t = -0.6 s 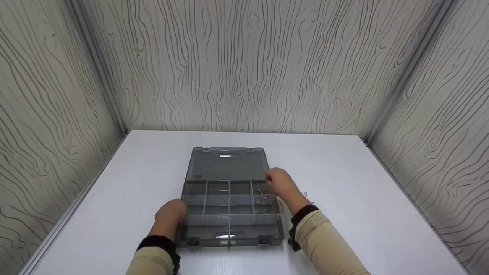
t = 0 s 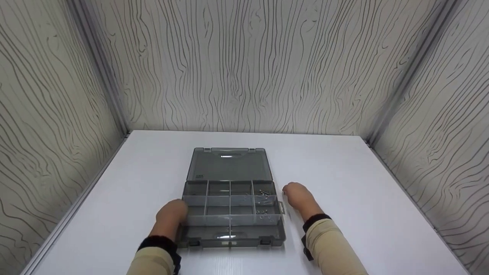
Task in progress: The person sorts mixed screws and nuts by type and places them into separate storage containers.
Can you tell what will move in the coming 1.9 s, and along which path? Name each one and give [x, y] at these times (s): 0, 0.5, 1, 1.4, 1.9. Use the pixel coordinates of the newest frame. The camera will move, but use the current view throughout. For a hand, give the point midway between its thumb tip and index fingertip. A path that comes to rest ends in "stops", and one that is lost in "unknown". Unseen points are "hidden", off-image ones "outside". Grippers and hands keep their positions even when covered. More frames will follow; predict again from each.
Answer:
small silver screw: hidden hidden hidden [280, 184] [256, 184]
right hand: [292, 199] [295, 203] [293, 202] [288, 194] [263, 193]

